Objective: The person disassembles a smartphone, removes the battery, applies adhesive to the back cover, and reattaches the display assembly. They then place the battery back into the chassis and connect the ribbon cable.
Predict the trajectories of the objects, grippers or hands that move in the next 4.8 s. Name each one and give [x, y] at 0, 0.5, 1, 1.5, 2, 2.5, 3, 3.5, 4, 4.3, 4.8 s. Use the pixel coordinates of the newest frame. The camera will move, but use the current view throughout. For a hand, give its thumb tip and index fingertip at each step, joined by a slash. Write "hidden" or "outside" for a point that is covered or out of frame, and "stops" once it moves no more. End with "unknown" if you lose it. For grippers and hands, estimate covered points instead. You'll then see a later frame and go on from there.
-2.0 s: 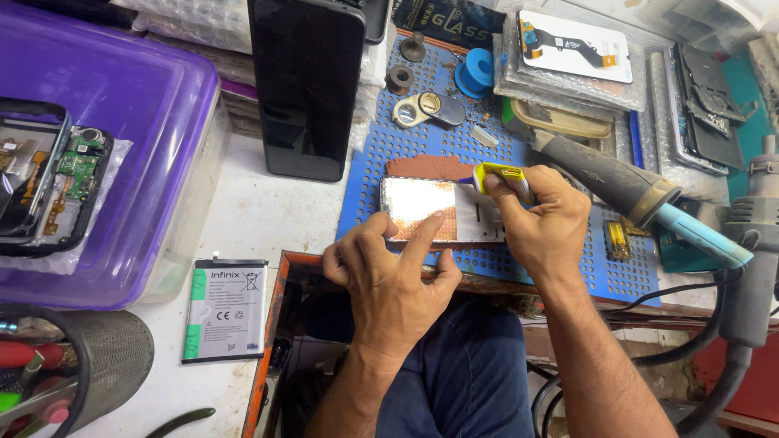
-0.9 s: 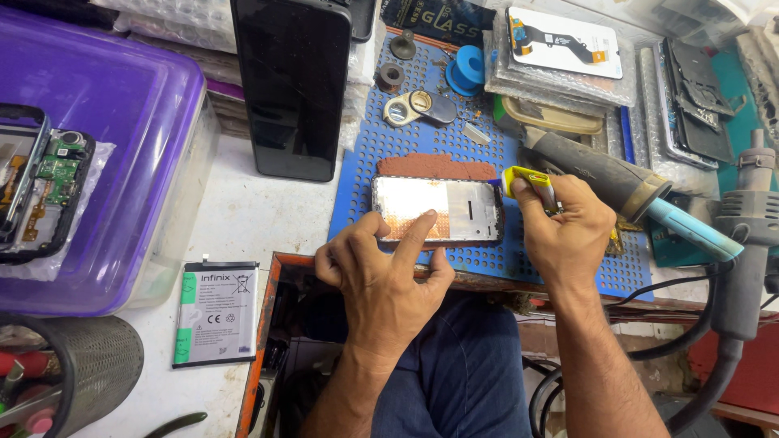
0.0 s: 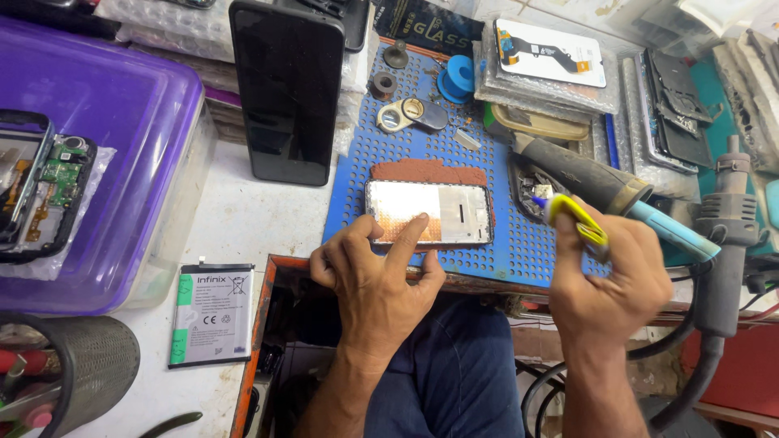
yellow glue tube: [576, 220] [552, 382] [567, 370] [566, 377] [566, 380] [554, 387] outside hidden hidden hidden hidden
small blue glue cap: hidden hidden [529, 386] [536, 392] [534, 392] [426, 432] outside hidden hidden hidden hidden
display panel with ribbon cable: [550, 52] [550, 52] [550, 52] [550, 52] [550, 52] [550, 52] [550, 52] [550, 52] [550, 52] [556, 54] [559, 110]
left hand: [431, 257]/[423, 223] [426, 351]/[421, 314] [524, 387]/[528, 372] [528, 390]/[534, 380] [529, 390]/[533, 379] [537, 396]/[520, 387] [470, 385]/[452, 346] [449, 375]/[442, 342] [458, 368]/[455, 341] [456, 365]/[454, 338] [483, 383]/[466, 339]
right hand: [556, 217]/[566, 214] [551, 384]/[530, 367] [571, 370]/[549, 363] [570, 377]/[550, 368] [573, 381]/[552, 368] [546, 387]/[536, 373] outside/[383, 410] outside [556, 97]/[559, 0] [565, 105]/[565, 11] [587, 159]/[567, 39]

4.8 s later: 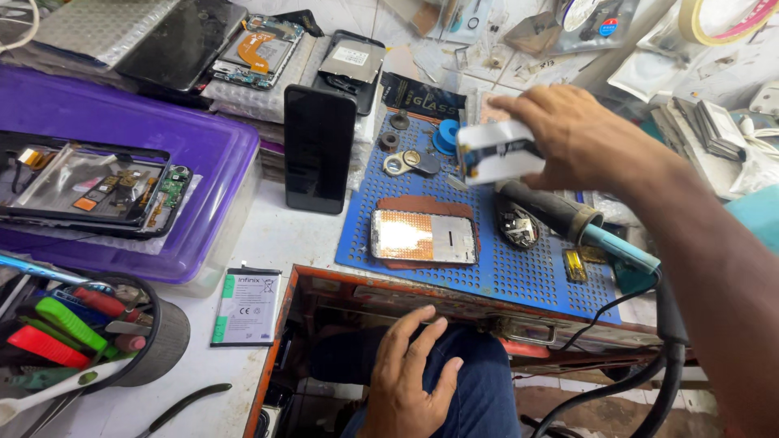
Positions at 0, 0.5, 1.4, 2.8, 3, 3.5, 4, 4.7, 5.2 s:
phone chassis with copper foil and circuit boards: [422, 237] [422, 237] [422, 237] [424, 258] [424, 307] [424, 332] [420, 328] [426, 325] [446, 325]
display panel with ribbon cable: [509, 151] [493, 356] [531, 355] [600, 295] [652, 291] [637, 309] [637, 331] [616, 335] [556, 327]
left hand: [458, 360]/[439, 318] [527, 402]/[467, 295] outside/[476, 316] [446, 301]/[395, 192] [412, 328]/[390, 222] [391, 343]/[391, 247] [392, 341]/[386, 246] [414, 347]/[396, 247] [454, 370]/[423, 259]
right hand: [526, 182]/[495, 102] [532, 367]/[474, 285] [547, 415]/[519, 323] [655, 339]/[587, 277] [692, 346]/[630, 268] [625, 359]/[619, 288] [602, 381]/[626, 312] [580, 394]/[612, 323] [549, 401]/[569, 323]

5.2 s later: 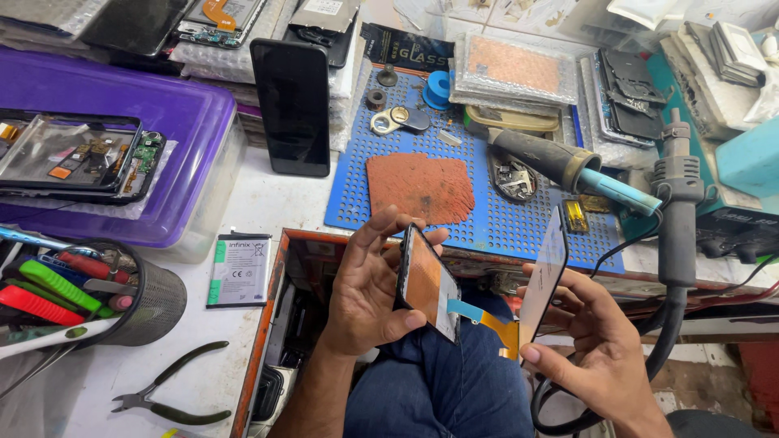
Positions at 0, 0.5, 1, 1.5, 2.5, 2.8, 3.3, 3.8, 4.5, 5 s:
display panel with ribbon cable: [544, 282] [511, 266] [465, 270] [461, 275] [451, 277] [449, 278] [447, 279] [444, 281] [440, 285] [438, 288]
left hand: [424, 318]/[392, 210] [424, 310]/[399, 210] [425, 297]/[407, 207] [427, 295]/[408, 208] [429, 295]/[411, 211] [431, 292]/[409, 211] [432, 291]/[410, 213] [430, 293]/[409, 222] [429, 298]/[412, 226] [420, 301]/[404, 222]
right hand: [528, 350]/[550, 273] [505, 340]/[522, 257] [479, 349]/[488, 256] [480, 349]/[484, 257] [469, 351]/[470, 258] [467, 350]/[463, 269] [466, 349]/[461, 276] [464, 352]/[455, 279] [461, 355]/[453, 285] [449, 371]/[456, 281]

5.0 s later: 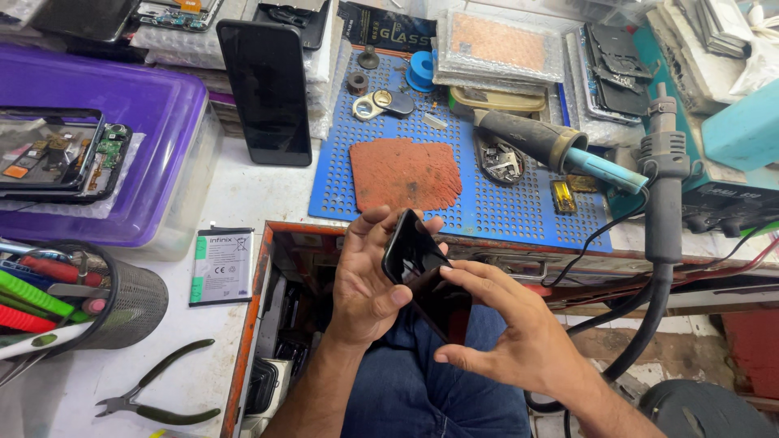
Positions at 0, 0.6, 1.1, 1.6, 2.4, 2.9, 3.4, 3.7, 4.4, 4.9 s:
phone chassis with copper foil and circuit boards: [422, 280] [428, 268] [422, 268] [422, 273] [427, 286] [430, 289] [433, 264] [464, 265] [403, 269] [406, 273]
display panel with ribbon cable: [427, 277] [428, 268] [422, 268] [422, 273] [427, 286] [430, 289] [436, 262] hidden hidden hidden
left hand: [408, 292]/[390, 211] [424, 265]/[406, 222] [416, 266]/[394, 225] [418, 275]/[397, 238] [427, 289]/[414, 251] [432, 292]/[418, 251] [439, 307]/[389, 229] [412, 271]/[396, 216] [394, 253]/[431, 237] [397, 252]/[435, 249]
right hand: [440, 360]/[445, 270] [439, 339]/[491, 252] [470, 312]/[472, 285] [472, 306]/[472, 285] [468, 309]/[470, 282] [465, 300]/[475, 275] [443, 330]/[451, 277] [519, 285]/[443, 274] [470, 294]/[440, 286] [456, 318]/[453, 300]

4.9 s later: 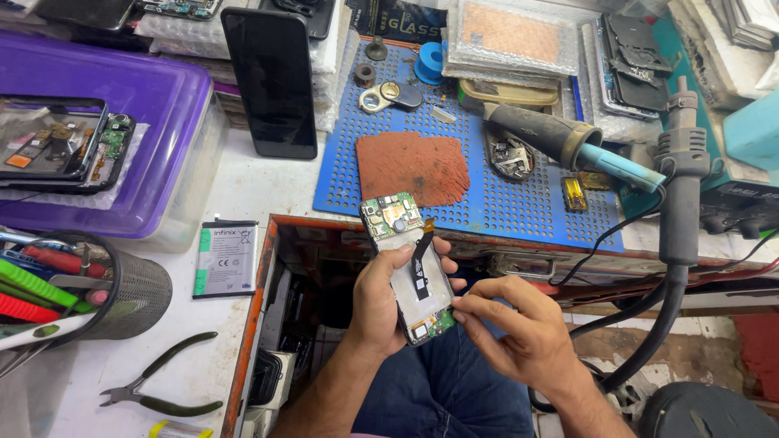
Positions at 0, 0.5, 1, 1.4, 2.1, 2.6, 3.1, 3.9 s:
phone chassis with copper foil and circuit boards: [410, 269] [411, 271] [411, 273] [412, 272] [414, 273] [411, 273] [414, 274] [441, 308]
left hand: [402, 248]/[440, 245] [403, 250]/[442, 248] [403, 249]/[444, 251] [401, 248]/[443, 249] [402, 247]/[446, 250] [401, 246]/[441, 251] [405, 249]/[450, 253] [453, 314]/[467, 271]
right hand: [461, 316]/[459, 297] [455, 320]/[456, 304] [461, 321]/[458, 305] [453, 342]/[458, 301] [454, 336]/[458, 312] [452, 329]/[455, 311] [464, 345]/[487, 303] [474, 286]/[469, 266]

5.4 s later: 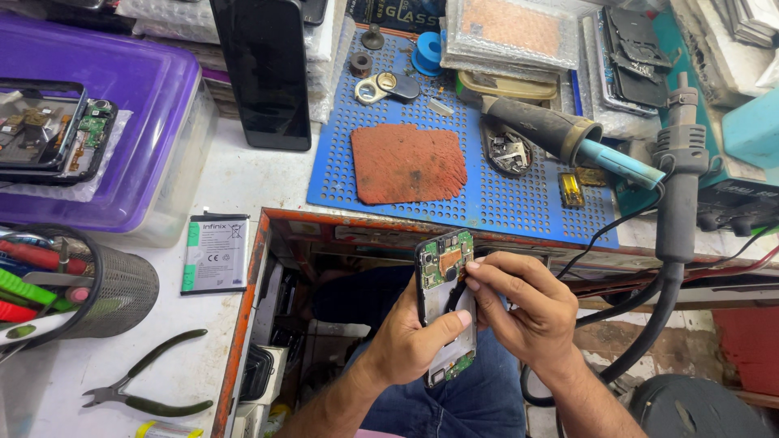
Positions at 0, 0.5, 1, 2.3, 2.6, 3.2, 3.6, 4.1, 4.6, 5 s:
phone chassis with copper foil and circuit boards: [446, 308] [444, 306] [440, 305] [456, 317] [456, 321] [456, 328] [454, 322] [431, 293] [412, 169] [409, 159]
left hand: [461, 317]/[471, 270] [457, 318]/[462, 263] [454, 319]/[460, 272] [472, 327]/[469, 313] [470, 331]/[468, 314] [474, 333]/[469, 320] [468, 332]/[463, 319] [429, 277]/[432, 265] [359, 154]/[349, 142] [367, 145]/[348, 135]
right hand: [475, 282]/[473, 264] [471, 287]/[464, 262] [471, 291]/[460, 261] [482, 323]/[488, 301] [483, 331]/[486, 307] [482, 335]/[486, 315] [480, 334]/[485, 312] [467, 322]/[475, 274] [482, 166]/[474, 157] [463, 152]/[470, 146]

